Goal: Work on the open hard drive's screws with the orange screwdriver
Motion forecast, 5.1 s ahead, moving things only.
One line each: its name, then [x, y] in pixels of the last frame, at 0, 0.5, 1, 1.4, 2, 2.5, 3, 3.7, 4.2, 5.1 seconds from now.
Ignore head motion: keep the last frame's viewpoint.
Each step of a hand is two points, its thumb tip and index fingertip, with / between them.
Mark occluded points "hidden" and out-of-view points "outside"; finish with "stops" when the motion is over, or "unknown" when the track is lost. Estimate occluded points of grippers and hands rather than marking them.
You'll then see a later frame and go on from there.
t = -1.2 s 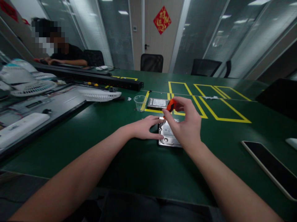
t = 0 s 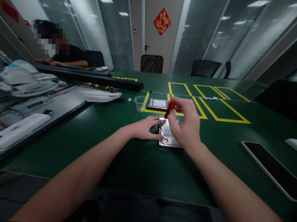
right hand: [172, 112]/[168, 100] [167, 111]/[173, 102] [172, 112]/[171, 102] [172, 112]/[170, 101] [171, 111]/[171, 101] [172, 111]/[171, 102] [172, 112]/[171, 102] [170, 111]/[171, 102] [167, 111]/[172, 100] [166, 110]/[171, 100]

